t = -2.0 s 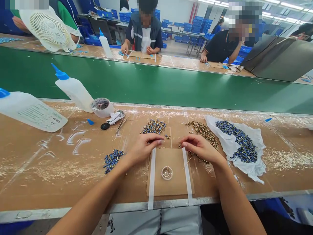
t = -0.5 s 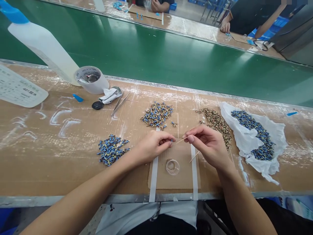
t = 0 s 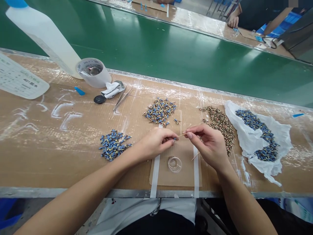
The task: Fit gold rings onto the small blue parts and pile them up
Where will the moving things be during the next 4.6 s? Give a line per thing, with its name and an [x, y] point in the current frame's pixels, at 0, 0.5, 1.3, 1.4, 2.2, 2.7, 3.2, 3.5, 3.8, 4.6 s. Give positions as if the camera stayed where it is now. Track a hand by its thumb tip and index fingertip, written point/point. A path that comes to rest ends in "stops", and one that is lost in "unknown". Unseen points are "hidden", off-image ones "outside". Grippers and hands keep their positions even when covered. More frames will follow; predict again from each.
short wooden glue stick: [182, 135] [180, 136] [183, 137] [198, 136] [175, 161] stops
small gold ring: hidden hidden hidden hidden [189, 133] [185, 133] [180, 134] [179, 135] [180, 136] [179, 139]
left hand: [173, 142]/[179, 141] [173, 142]/[179, 142] [174, 142]/[179, 142] [173, 142]/[179, 142] [174, 140]/[179, 138] [174, 136]/[176, 137] [174, 137]/[175, 138] [175, 139]/[176, 139] [175, 139]/[175, 140] [176, 142]/[173, 149]
right hand: [188, 135]/[187, 134] [187, 137]/[185, 137] [192, 136]/[190, 136] [202, 136]/[200, 136] [192, 133]/[191, 133] [187, 133]/[186, 132] [181, 135]/[181, 134] [181, 137]/[179, 136] [181, 138]/[179, 137] [180, 141]/[181, 144]

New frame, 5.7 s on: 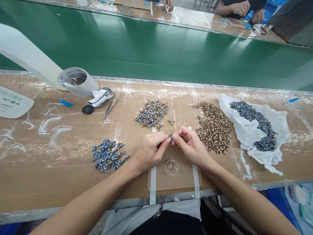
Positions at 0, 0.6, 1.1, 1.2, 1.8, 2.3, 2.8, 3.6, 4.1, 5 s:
short wooden glue stick: [172, 163] [172, 163] [172, 163] [172, 163] [172, 163] [172, 163] [171, 164] [172, 165] [179, 143] [175, 141]
small blue part: [170, 137] [170, 136] [164, 127] [161, 124] hidden hidden hidden hidden hidden hidden
small gold ring: [171, 135] [171, 135] [166, 126] [163, 124] hidden hidden hidden hidden hidden hidden
small blue part: hidden hidden hidden hidden [121, 147] [141, 143] [154, 142] [169, 145] stops
left hand: [170, 140]/[169, 148] [170, 140]/[167, 149] [165, 129]/[163, 144] [159, 123]/[158, 136] [118, 149]/[114, 150] [135, 145]/[135, 147] [153, 141]/[153, 146] [170, 147]/[173, 145] [172, 150]/[175, 148] [173, 150]/[174, 150]
right hand: [172, 136]/[175, 141] [173, 135]/[175, 140] [177, 127]/[170, 135] [176, 128]/[169, 136] [172, 136]/[168, 143] [173, 141]/[172, 148] [174, 168]/[172, 165] [173, 170]/[176, 171] [186, 138]/[187, 140] [180, 139]/[181, 141]

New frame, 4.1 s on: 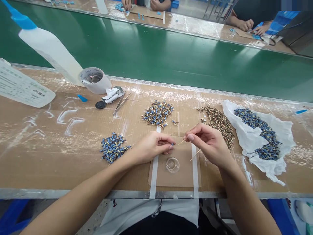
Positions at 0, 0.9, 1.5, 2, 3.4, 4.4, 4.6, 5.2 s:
short wooden glue stick: [181, 142] [177, 140] [177, 141] [181, 158] [173, 161] stops
small blue part: [173, 144] [174, 143] [173, 144] [173, 145] [172, 144] [171, 135] stops
small gold ring: hidden hidden hidden hidden [190, 124] [177, 132] [175, 133] [173, 134]
left hand: [175, 148]/[177, 147] [175, 148]/[176, 148] [174, 148]/[176, 149] [175, 148]/[176, 147] [174, 146]/[174, 146] [169, 137]/[173, 137] [169, 138]/[170, 141] [169, 139]/[169, 142]
right hand: [188, 137]/[189, 139] [182, 138]/[183, 140] [181, 139]/[183, 142] [186, 155]/[185, 158] [192, 125]/[194, 128] [179, 133]/[176, 131] [176, 135]/[176, 134] [173, 138]/[176, 138]

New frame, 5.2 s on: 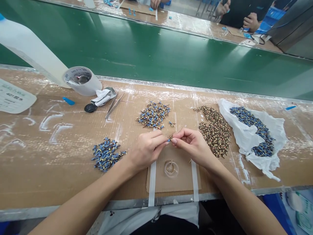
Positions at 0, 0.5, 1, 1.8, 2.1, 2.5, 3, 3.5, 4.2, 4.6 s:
small blue part: [168, 140] [169, 144] [168, 149] [170, 139] [170, 138] [169, 142] [171, 145] [171, 139] [170, 142] [170, 142]
small gold ring: [171, 138] [171, 141] [169, 147] [173, 137] [173, 136] [170, 141] [172, 143] [173, 137] [172, 141] [172, 140]
left hand: [167, 143]/[167, 146] [167, 146]/[163, 153] [167, 150]/[163, 157] [167, 140]/[168, 141] [168, 140]/[169, 142] [163, 143]/[163, 149] [168, 147]/[165, 154] [169, 143]/[166, 150] [170, 146]/[162, 153] [168, 149]/[161, 157]
right hand: [172, 142]/[174, 142] [171, 146]/[175, 147] [169, 150]/[175, 152] [174, 139]/[173, 138] [174, 139]/[173, 141] [171, 143]/[173, 147] [172, 144]/[176, 149] [174, 138]/[175, 143] [171, 143]/[177, 151] [171, 146]/[175, 154]

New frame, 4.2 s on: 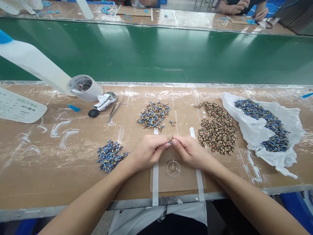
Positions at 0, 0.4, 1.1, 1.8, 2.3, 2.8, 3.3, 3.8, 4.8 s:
small blue part: [170, 142] [170, 141] [169, 140] [169, 138] [169, 137] [147, 117] hidden hidden hidden
small gold ring: [172, 140] [171, 139] [171, 139] [171, 137] [171, 136] [149, 116] hidden hidden hidden
small blue part: hidden hidden hidden hidden hidden hidden hidden [133, 135] [165, 145]
left hand: [169, 145]/[162, 153] [168, 149]/[162, 156] [169, 144]/[164, 153] [170, 149]/[165, 157] [169, 141]/[165, 151] [146, 117]/[142, 128] [116, 151]/[117, 151] [131, 134]/[131, 138] [164, 146]/[168, 146]
right hand: [171, 142]/[178, 150] [170, 145]/[176, 153] [173, 138]/[178, 150] [170, 145]/[177, 153] [175, 136]/[178, 149] [171, 141]/[176, 151] [171, 142]/[176, 151] [171, 142]/[177, 151] [172, 174]/[172, 172]

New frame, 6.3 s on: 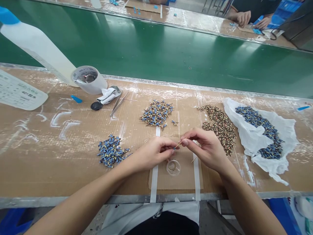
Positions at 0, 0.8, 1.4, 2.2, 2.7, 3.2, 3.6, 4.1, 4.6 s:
short wooden glue stick: [179, 144] [177, 147] [177, 147] [174, 165] stops
small blue part: [175, 148] [174, 150] [174, 150] [167, 143] [170, 144] [168, 143] [168, 141] [171, 142] [171, 141]
small gold ring: hidden hidden hidden hidden [196, 107] [193, 116] [178, 135] [179, 136] [174, 138]
left hand: [176, 153]/[181, 155] [175, 153]/[178, 159] [174, 154]/[181, 156] [170, 145]/[175, 143] [172, 145]/[171, 146] [171, 144]/[173, 144] [169, 142]/[174, 143] [168, 143]/[165, 148] [168, 143]/[164, 148]
right hand: [183, 141]/[183, 144] [182, 143]/[182, 146] [183, 144]/[182, 147] [183, 150]/[176, 144] [201, 112]/[196, 106] [196, 119]/[192, 115] [180, 139]/[177, 134] [179, 140]/[179, 136] [176, 139]/[174, 138]

